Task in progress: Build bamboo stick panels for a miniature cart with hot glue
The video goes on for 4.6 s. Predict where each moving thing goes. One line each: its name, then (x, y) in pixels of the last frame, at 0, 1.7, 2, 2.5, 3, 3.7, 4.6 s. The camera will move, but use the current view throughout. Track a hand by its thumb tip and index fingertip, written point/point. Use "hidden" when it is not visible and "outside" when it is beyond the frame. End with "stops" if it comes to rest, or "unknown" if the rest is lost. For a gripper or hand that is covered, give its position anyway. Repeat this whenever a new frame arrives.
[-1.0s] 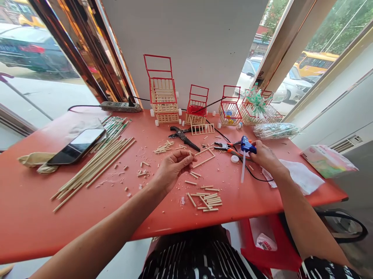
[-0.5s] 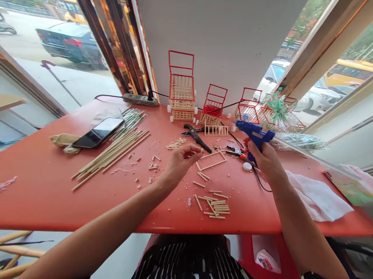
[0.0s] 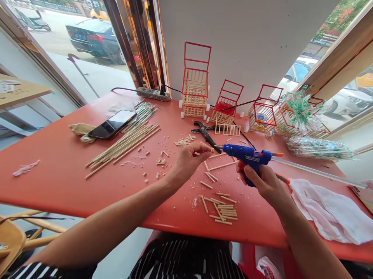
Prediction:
short bamboo stick: (212, 149) (212, 148) (209, 147) (204, 143) stops
left hand: (214, 152)/(213, 154) (214, 152)/(211, 153) (213, 151)/(208, 151) (209, 142)/(203, 143) stops

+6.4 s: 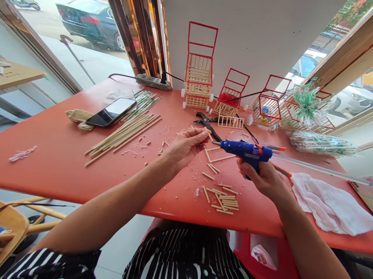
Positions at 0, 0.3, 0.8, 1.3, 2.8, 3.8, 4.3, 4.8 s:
blue hot glue gun: (249, 152) (256, 149) (290, 147) (279, 156) (281, 159) stops
short bamboo stick: (209, 135) (211, 137) (216, 143) (218, 148) (224, 158) (242, 151) (248, 144) (248, 145)
rectangular bamboo stick frame: (221, 153) (221, 153) (221, 153) (221, 153) (221, 153) (221, 153) (222, 156) (233, 159)
left hand: (214, 132)/(208, 134) (216, 134)/(210, 136) (223, 140)/(214, 143) (225, 146)/(216, 146) (235, 161)/(218, 159) (201, 146)/(204, 150) (202, 147)/(203, 151) (213, 146)/(214, 150)
right hand: (240, 162)/(241, 170) (245, 158)/(242, 162) (288, 156)/(287, 151) (279, 164)/(279, 158) (222, 160)/(221, 163) (241, 151)/(241, 154) (246, 145)/(245, 149) (247, 146)/(245, 150)

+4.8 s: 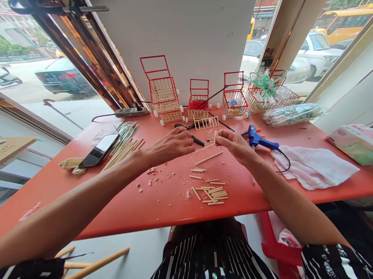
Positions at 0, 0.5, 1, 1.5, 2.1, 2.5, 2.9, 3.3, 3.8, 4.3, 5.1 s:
short bamboo stick: (215, 137) (208, 142) (205, 142) (192, 145) (189, 145) (189, 144) (189, 145) (189, 145) (188, 144) (189, 145) (191, 147)
rectangular bamboo stick frame: (206, 153) (204, 152) (195, 151) (192, 148) (190, 145) (190, 145) (190, 145) (190, 144) (189, 143) (191, 143) (193, 143)
left hand: (190, 148)/(194, 152) (195, 152)/(199, 154) (197, 152)/(194, 155) (198, 149)/(194, 152) (196, 148)/(191, 152) (197, 148)/(192, 152) (197, 149)/(192, 152) (197, 148)/(191, 151) (198, 148)/(190, 152) (195, 149)/(191, 152) (196, 151)/(192, 154)
right hand: (212, 138)/(216, 143) (206, 142)/(207, 146) (203, 142)/(205, 146) (202, 150)/(203, 152) (200, 153)/(200, 157) (200, 154)/(199, 158) (198, 153)/(199, 159) (197, 152)/(200, 157) (196, 151)/(201, 157) (198, 151)/(201, 156) (201, 152)/(200, 157)

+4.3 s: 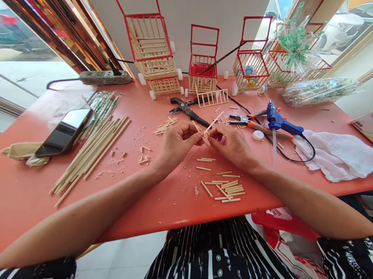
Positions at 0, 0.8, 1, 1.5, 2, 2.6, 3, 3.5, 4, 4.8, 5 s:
short bamboo stick: (196, 127) (198, 130) (199, 130) (198, 129) (198, 129) (198, 129) (201, 126) (195, 120) (194, 118) (190, 117) (188, 115)
rectangular bamboo stick frame: (213, 128) (215, 128) (215, 128) (215, 129) (216, 129) (216, 130) (219, 129) (219, 126) (222, 126) (218, 128) (218, 125)
left hand: (206, 134)/(200, 138) (206, 136)/(201, 140) (207, 137)/(202, 140) (206, 137)/(201, 141) (206, 136)/(202, 140) (208, 136)/(201, 139) (212, 140)/(203, 139) (208, 139)/(204, 140) (209, 137)/(202, 139) (210, 135)/(202, 139) (208, 133)/(200, 137)
right hand: (207, 136)/(212, 143) (210, 137)/(209, 143) (209, 137)/(209, 143) (208, 137)/(207, 145) (208, 136)/(208, 144) (207, 137)/(207, 144) (209, 135)/(207, 140) (214, 126)/(214, 133) (224, 119)/(227, 130) (223, 117)/(224, 133) (222, 121)/(223, 132)

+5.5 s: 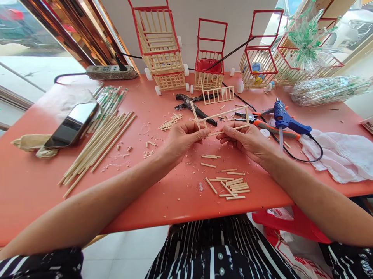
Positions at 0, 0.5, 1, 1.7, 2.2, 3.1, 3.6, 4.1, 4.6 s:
short bamboo stick: (195, 112) (194, 112) (195, 110) (198, 109) (199, 118) (201, 121) (201, 120) (202, 121) (200, 139)
rectangular bamboo stick frame: (225, 121) (225, 122) (226, 121) (222, 124) (221, 127) (220, 132) (220, 133) (222, 135) (220, 139)
left hand: (218, 130)/(208, 135) (219, 129)/(208, 135) (214, 125)/(206, 128) (205, 121)/(203, 127) (206, 127)/(204, 128) (206, 129)/(204, 131) (206, 133)/(203, 136) (209, 130)/(202, 133) (201, 132)/(196, 129)
right hand: (222, 126)/(222, 132) (221, 127)/(223, 132) (223, 126)/(224, 131) (230, 116)/(228, 123) (229, 120)/(230, 118) (227, 124)/(224, 125) (226, 125)/(224, 129) (228, 126)/(225, 126) (229, 128)/(224, 128)

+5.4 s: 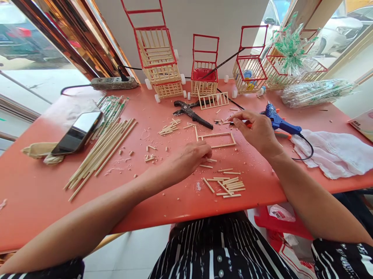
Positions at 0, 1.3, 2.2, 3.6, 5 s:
blue hot glue gun: (278, 122) (278, 122) (278, 122) (278, 122) (240, 115)
short bamboo stick: (211, 160) (209, 133) (205, 136) (204, 128) (197, 121)
left hand: (205, 158)/(207, 162) (207, 136)/(206, 134) (196, 131)/(201, 132) (208, 129)/(205, 130) (199, 119)/(198, 126)
right hand: (233, 118)/(228, 120) (207, 134)/(216, 139) (211, 140)/(218, 143) (277, 119)/(277, 108) (234, 124)/(232, 134)

